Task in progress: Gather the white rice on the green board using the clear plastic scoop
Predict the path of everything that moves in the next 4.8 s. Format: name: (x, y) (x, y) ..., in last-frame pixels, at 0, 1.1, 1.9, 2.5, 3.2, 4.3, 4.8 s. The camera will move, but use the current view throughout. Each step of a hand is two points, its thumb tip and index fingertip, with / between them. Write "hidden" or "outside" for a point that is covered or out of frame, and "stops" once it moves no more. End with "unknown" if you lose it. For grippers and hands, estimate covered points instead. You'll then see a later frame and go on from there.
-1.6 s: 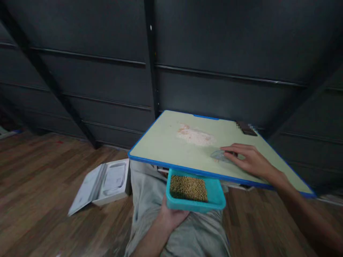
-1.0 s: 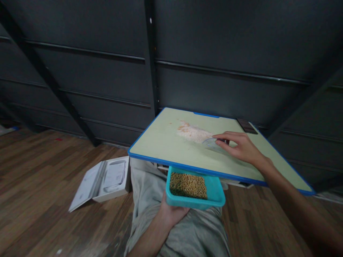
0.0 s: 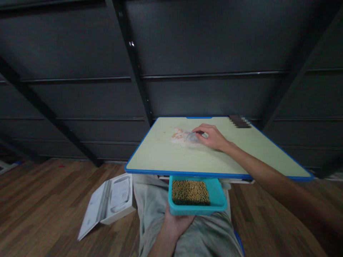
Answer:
clear plastic semicircular scoop: (193, 138) (194, 136) (198, 131) (194, 140) (192, 140) (189, 139) (189, 141)
right hand: (197, 135)/(192, 135) (199, 134)/(194, 133) (202, 129)/(198, 128) (197, 138)/(192, 136) (194, 138)/(189, 136) (192, 137)/(186, 136) (192, 139)/(186, 139)

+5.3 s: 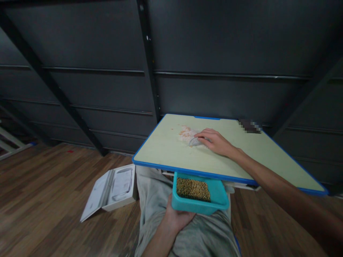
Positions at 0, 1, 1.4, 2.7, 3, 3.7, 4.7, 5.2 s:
clear plastic semicircular scoop: (196, 142) (198, 143) (199, 145) (199, 148) (198, 155) (201, 149) (214, 144) (208, 162)
right hand: (199, 140)/(193, 139) (201, 140)/(196, 140) (200, 141)/(197, 141) (200, 145)/(197, 144) (197, 153)/(195, 151) (200, 147)/(200, 145) (213, 142)/(214, 141) (206, 160)/(205, 157)

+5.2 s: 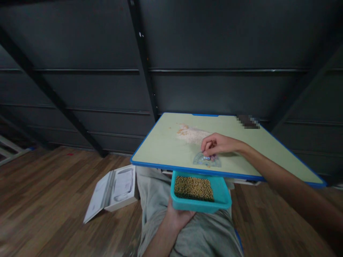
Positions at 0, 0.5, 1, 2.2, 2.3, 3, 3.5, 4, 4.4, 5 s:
clear plastic semicircular scoop: (207, 159) (202, 154) (201, 138) (203, 128) (205, 126) (215, 133) (211, 133) (209, 133) (207, 130) (206, 131)
right hand: (205, 157)/(204, 154) (199, 152)/(198, 150) (203, 135)/(199, 136) (207, 126)/(205, 126) (209, 124)/(207, 124) (214, 130)/(216, 130) (208, 130)/(210, 129) (206, 129)/(208, 128) stops

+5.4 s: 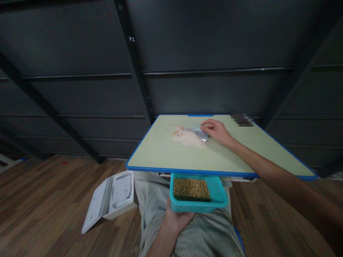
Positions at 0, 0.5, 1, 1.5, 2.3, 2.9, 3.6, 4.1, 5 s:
clear plastic semicircular scoop: (200, 133) (197, 135) (196, 136) (196, 139) (195, 142) (194, 146) (197, 163) (195, 154) (194, 133)
right hand: (200, 128)/(202, 127) (198, 131)/(199, 129) (197, 132)/(196, 132) (196, 136)/(194, 136) (195, 138)/(192, 138) (193, 144)/(192, 143) (194, 160)/(193, 157) (192, 153)/(192, 150) (197, 132)/(194, 132)

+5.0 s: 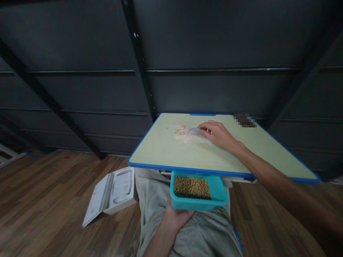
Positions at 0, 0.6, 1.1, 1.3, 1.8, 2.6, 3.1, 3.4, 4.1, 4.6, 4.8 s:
clear plastic semicircular scoop: (196, 132) (195, 135) (198, 130) (199, 127) (202, 124) (201, 130) (199, 130) (199, 130) (199, 131) (197, 130) (196, 132)
right hand: (199, 131)/(196, 131) (200, 135)/(195, 133) (203, 129)/(198, 126) (205, 127)/(200, 123) (206, 126)/(203, 121) (206, 128)/(202, 122) (202, 128)/(199, 123) (202, 128)/(199, 124) (204, 128)/(200, 125) (200, 128)/(198, 127) (199, 129)/(197, 129)

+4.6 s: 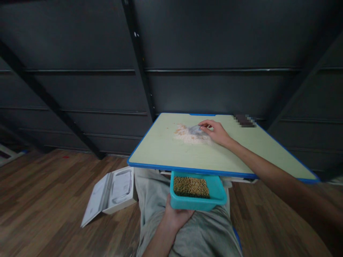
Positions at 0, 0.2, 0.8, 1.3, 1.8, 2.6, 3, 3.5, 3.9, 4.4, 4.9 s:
clear plastic semicircular scoop: (197, 130) (196, 132) (196, 134) (194, 135) (193, 137) (190, 144) (188, 152) (190, 161) (189, 156) (198, 133) (197, 132)
left hand: (182, 186)/(188, 176) (181, 186)/(187, 177) (182, 186)/(188, 176) (183, 186)/(189, 177) (183, 188)/(189, 177) (182, 186)/(185, 174) (183, 185)/(187, 172) (180, 182)/(184, 170) (181, 184)/(185, 172) (181, 185)/(184, 173) (181, 186)/(183, 175)
right hand: (200, 128)/(198, 127) (199, 130)/(197, 129) (199, 131)/(196, 130) (197, 132)/(194, 131) (197, 133)/(193, 132) (193, 143)/(189, 140) (191, 152)/(187, 146) (193, 161)/(188, 155) (192, 155)/(189, 150) (200, 131)/(199, 129) (199, 132)/(200, 130)

